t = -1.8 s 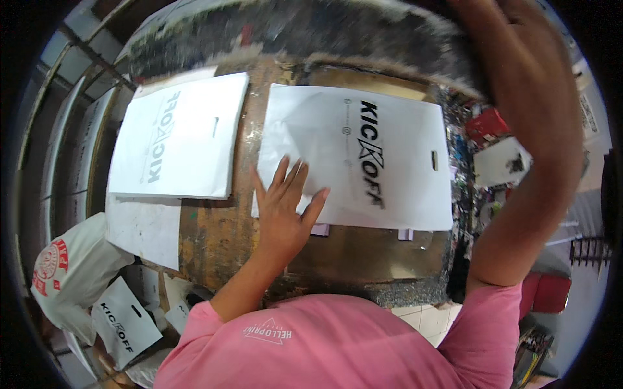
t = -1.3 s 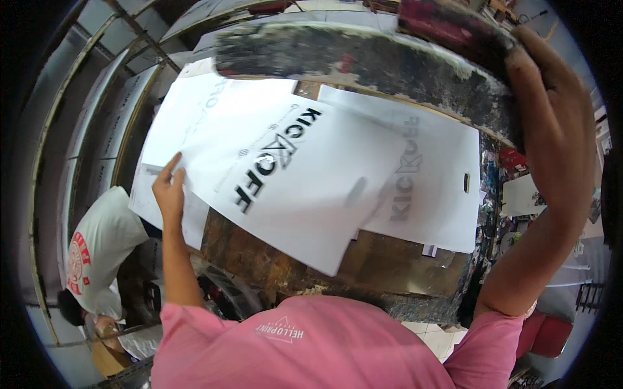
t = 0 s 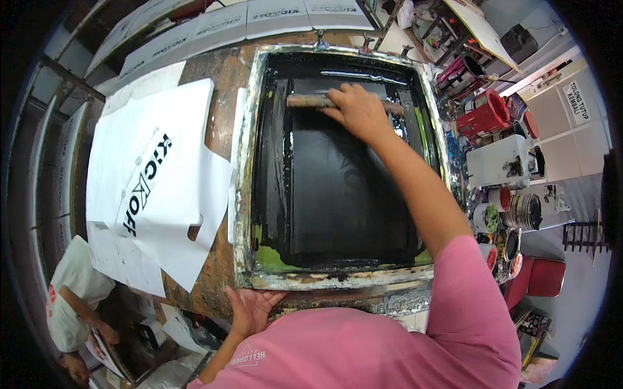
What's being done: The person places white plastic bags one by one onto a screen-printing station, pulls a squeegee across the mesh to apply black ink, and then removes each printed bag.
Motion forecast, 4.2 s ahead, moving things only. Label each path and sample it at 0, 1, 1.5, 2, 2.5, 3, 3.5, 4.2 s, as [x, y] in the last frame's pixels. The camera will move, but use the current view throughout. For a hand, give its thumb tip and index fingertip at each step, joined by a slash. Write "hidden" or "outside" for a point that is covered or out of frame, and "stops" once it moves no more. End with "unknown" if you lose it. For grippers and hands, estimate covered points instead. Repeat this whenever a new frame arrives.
hinged screen-printing frame: [346, 170] [459, 217] [266, 64] [271, 7] [283, 76] [337, 173] [342, 168] [361, 198]
wooden squeegee: [346, 104] [446, 220] outside outside [461, 32] [352, 255] [344, 89] [380, 253]
white plastic bag: [364, 210] [364, 210] [339, 172] [253, 182] [146, 180] [132, 175] stops
left hand: [221, 283]/[267, 266] [202, 312]/[233, 226] [306, 247]/[266, 210] [157, 222]/[146, 202] [100, 191]/[86, 176] [230, 268]/[273, 251] [220, 285]/[267, 270] [194, 307]/[262, 269]
right hand: [327, 113]/[335, 100] [382, 249]/[425, 217] [510, 32]/[502, 16] unknown

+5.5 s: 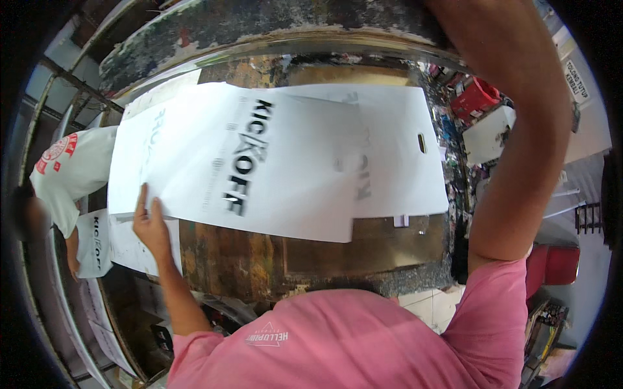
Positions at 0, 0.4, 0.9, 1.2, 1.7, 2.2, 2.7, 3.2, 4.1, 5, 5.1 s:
hinged screen-printing frame: [282, 24] [283, 81] [324, 103] [344, 106] [330, 112] [320, 108] [362, 168] [349, 152] [353, 157] [293, 15] outside
wooden squeegee: hidden hidden hidden hidden hidden hidden [368, 163] [354, 185] [353, 148] outside outside
white plastic bag: [248, 160] [157, 196] [157, 196] [157, 196] [157, 196] [157, 196] [157, 196] [157, 196] hidden hidden hidden
white plastic bag: [389, 151] [389, 151] [353, 196] [356, 182] [353, 164] [353, 159] [331, 242] hidden hidden [342, 148] [339, 135]
left hand: [153, 203]/[141, 188] [210, 202]/[186, 173] [378, 246]/[375, 198] [373, 234]/[372, 198] [398, 212]/[406, 191] [397, 214]/[404, 196] [181, 268]/[238, 199] [226, 256]/[264, 243] [208, 266]/[253, 239] [306, 208]/[275, 179] [293, 181]/[273, 155]
right hand: outside outside/[429, 30] outside/[426, 52] outside/[438, 63] outside/[449, 62] outside/[445, 58] [363, 180]/[374, 144] [338, 198]/[339, 178] [337, 156]/[349, 141] outside outside

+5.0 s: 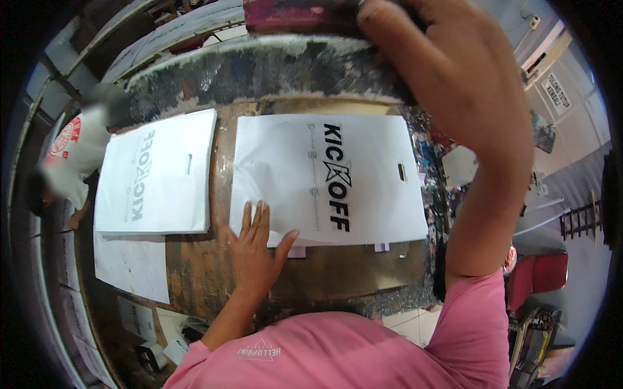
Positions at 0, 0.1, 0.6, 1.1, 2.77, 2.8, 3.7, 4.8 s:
hinged screen-printing frame: [292, 68] [272, 38] [249, 95] [329, 186] [334, 183] [336, 181] [300, 69] [254, 76]
wooden squeegee: [341, 15] [344, 17] [355, 29] [350, 247] [374, 163] [377, 152] hidden [345, 16]
white plastic bag: [326, 180] [324, 170] [222, 199] [71, 228] [71, 228] [71, 228] hidden hidden
left hand: [292, 234]/[263, 206] [281, 208]/[263, 184] [135, 218]/[128, 203] [197, 274]/[248, 249] [186, 275]/[221, 213] [231, 269]/[232, 205] [290, 243]/[254, 210] [242, 230]/[224, 219]
right hand: outside/[402, 36] outside/[393, 17] [383, 37]/[392, 14] [338, 256]/[343, 233] [363, 178]/[390, 159] [366, 165]/[394, 148] outside/[393, 1] [391, 20]/[396, 3]

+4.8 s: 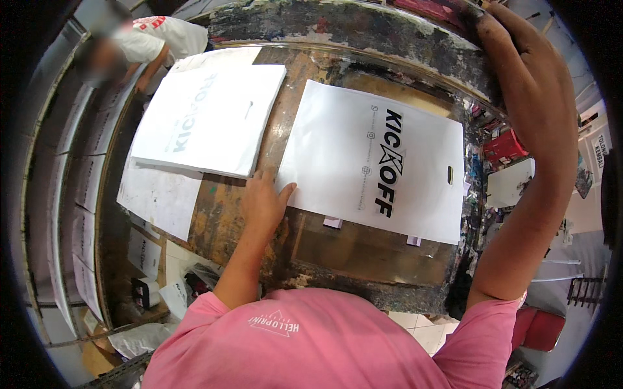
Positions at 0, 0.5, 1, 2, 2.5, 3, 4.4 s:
hinged screen-printing frame: [360, 34] [372, 49] [393, 41] [379, 43] [462, 85] hidden [385, 169]
wooden squeegee: [453, 12] [463, 27] [467, 24] [453, 19] hidden hidden [396, 132]
white plastic bag: [375, 160] [379, 162] [374, 157] [195, 164] [223, 175] stops
white plastic bag: hidden hidden [329, 197] [329, 197] [389, 160] [388, 164] hidden
left hand: [286, 186]/[272, 170] [282, 173]/[279, 178] [291, 115]/[290, 122] [151, 100]/[144, 86] [381, 225]/[386, 195] [380, 226]/[384, 200] [242, 234]/[279, 245]
right hand: [493, 28]/[494, 17] [481, 36]/[489, 39] [486, 32]/[498, 41] [476, 22]/[487, 45] [506, 30]/[512, 95] unknown

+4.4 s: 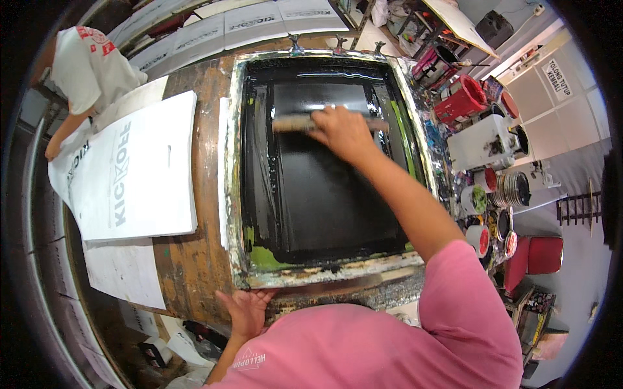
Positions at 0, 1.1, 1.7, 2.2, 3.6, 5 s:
hinged screen-printing frame: [331, 170] [369, 205] [325, 5] [227, 80] [327, 169] outside
wooden squeegee: [331, 125] [419, 174] [411, 74] outside [318, 64] hidden
white plastic bag: hidden [347, 280] [336, 167] [185, 208] [151, 189] hidden
white plastic bag: hidden hidden hidden [313, 208] hidden [330, 157]
left hand: [211, 289]/[250, 287] [181, 314]/[220, 227] [254, 204]/[235, 180] [97, 214]/[90, 198] [213, 299]/[255, 273] [286, 210]/[258, 178]
right hand: [312, 135]/[319, 122] [401, 188]/[432, 153] outside/[471, 12] [447, 7]/outside [299, 71]/[307, 62] unknown

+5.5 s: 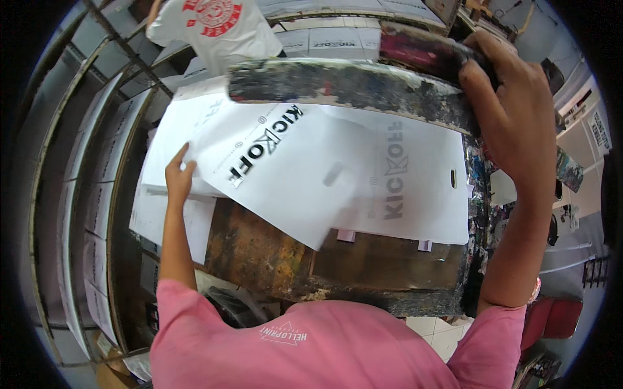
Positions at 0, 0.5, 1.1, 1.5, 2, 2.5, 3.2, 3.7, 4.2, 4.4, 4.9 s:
hinged screen-printing frame: [360, 88] [397, 175] [389, 177] [389, 179] [418, 182] [394, 88] [360, 80] [381, 69] [373, 83] [379, 79] [426, 104]
wooden squeegee: [443, 53] [398, 243] [393, 116] [394, 123] [437, 171] [434, 55] [436, 49] [453, 41] [444, 50] [440, 42] hidden
white plastic bag: [277, 165] [237, 143] [237, 143] [237, 143] [237, 143] [237, 143] hidden hidden hidden hidden hidden
white plastic bag: [404, 177] [404, 177] [404, 177] [404, 177] [404, 177] [404, 177] [380, 180] [374, 211] [300, 167] [243, 147] [337, 174]
white plastic bag: hidden hidden hidden hidden hidden hidden hidden hidden [424, 189] [424, 189] [435, 197]
left hand: [191, 165]/[183, 146] [255, 238]/[313, 230] [263, 254]/[306, 252] [251, 258]/[299, 250] [207, 235]/[301, 189] [354, 231]/[322, 194] [352, 224]/[321, 190] [367, 162]/[348, 141] [209, 165]/[208, 146] [169, 153]/[168, 141] [409, 243]/[417, 218]
right hand: [467, 64]/[470, 40] [390, 251]/[397, 231] [377, 119]/[384, 112] [378, 123]/[388, 119] [431, 184]/[452, 169] [462, 49]/[482, 81] [468, 43]/[472, 65] [470, 47]/[480, 51] [465, 53]/[480, 60] [465, 45]/[474, 45] [471, 31]/[499, 102]

